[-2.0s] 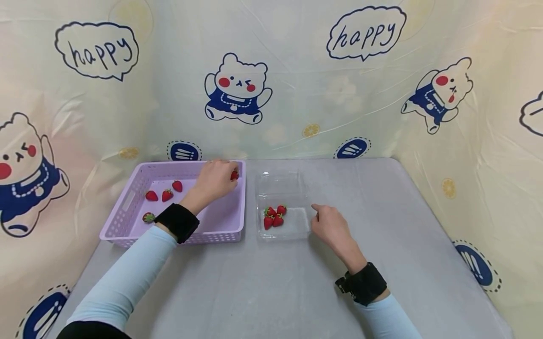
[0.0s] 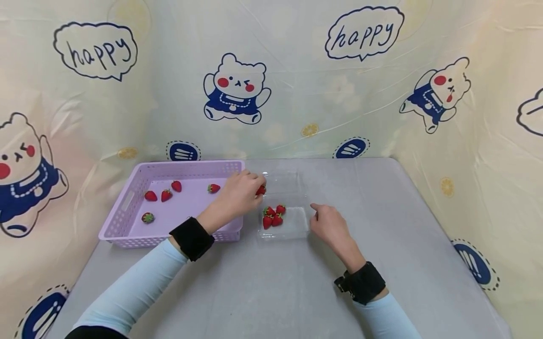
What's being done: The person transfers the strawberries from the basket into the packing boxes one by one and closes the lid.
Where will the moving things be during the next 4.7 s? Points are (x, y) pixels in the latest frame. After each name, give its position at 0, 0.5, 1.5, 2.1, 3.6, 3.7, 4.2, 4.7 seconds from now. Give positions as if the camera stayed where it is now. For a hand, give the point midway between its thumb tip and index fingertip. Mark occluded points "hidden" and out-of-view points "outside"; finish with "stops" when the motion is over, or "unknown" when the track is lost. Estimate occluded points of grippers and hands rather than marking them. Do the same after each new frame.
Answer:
red strawberry: (261, 190) (270, 198) (282, 213) (287, 215) stops
left hand: (256, 192) (263, 201) (276, 215) (280, 217) stops

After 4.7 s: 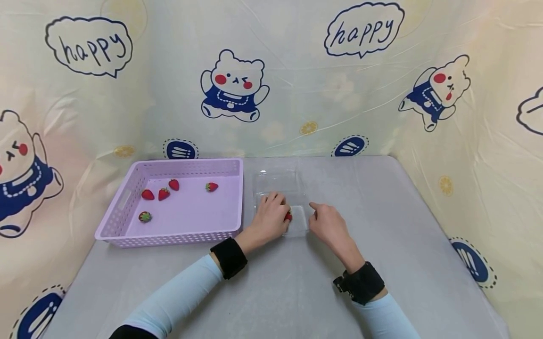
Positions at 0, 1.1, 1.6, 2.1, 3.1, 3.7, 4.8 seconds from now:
left hand: (280, 217) (273, 185) (270, 176) (263, 168) (223, 162) (208, 178) (206, 189)

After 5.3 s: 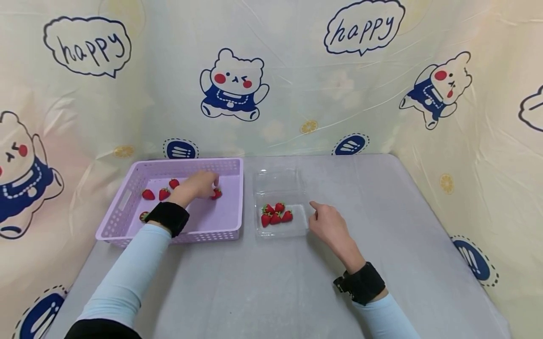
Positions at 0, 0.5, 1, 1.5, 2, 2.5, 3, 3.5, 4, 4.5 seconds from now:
red strawberry: (216, 193) (219, 192) (220, 193) (221, 193) (222, 190) (224, 189) (225, 187) (229, 185) (231, 183) (234, 182)
left hand: (207, 191) (210, 194) (210, 195) (212, 195) (215, 192) (218, 191) (220, 189) (224, 187) (227, 185) (231, 184)

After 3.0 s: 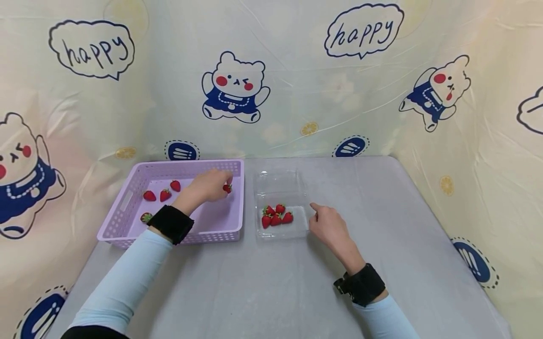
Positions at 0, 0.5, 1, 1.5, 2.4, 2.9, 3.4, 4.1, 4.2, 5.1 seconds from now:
red strawberry: (227, 188) (230, 186) (233, 184) (235, 183) (251, 193) (256, 199) (262, 208) (268, 217) (268, 218) (272, 224)
left hand: (221, 190) (225, 188) (228, 186) (232, 185) (247, 195) (250, 203) (256, 211) (262, 219) (262, 219) (262, 228)

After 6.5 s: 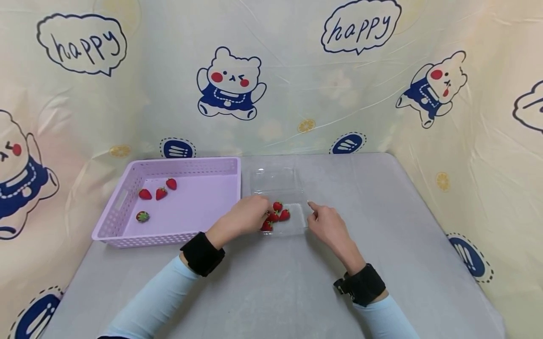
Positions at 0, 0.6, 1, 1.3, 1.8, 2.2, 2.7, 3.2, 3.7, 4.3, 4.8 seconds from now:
left hand: (259, 218) (251, 218) (252, 214) (246, 207) (217, 198) (199, 201) (176, 205) (158, 209) (152, 211) (142, 214) (133, 217)

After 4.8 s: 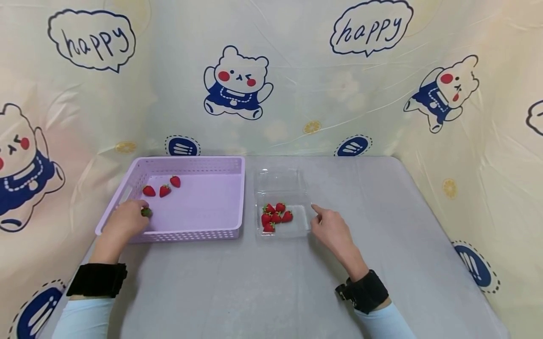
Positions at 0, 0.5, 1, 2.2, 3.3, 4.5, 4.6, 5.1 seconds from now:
red strawberry with leafy top: (146, 213) (148, 214) (150, 214) (152, 208) (171, 202) (191, 200) (193, 200) (204, 201)
left hand: (137, 213) (136, 216) (140, 217) (146, 212) (165, 203) (183, 201) (185, 201) (197, 200)

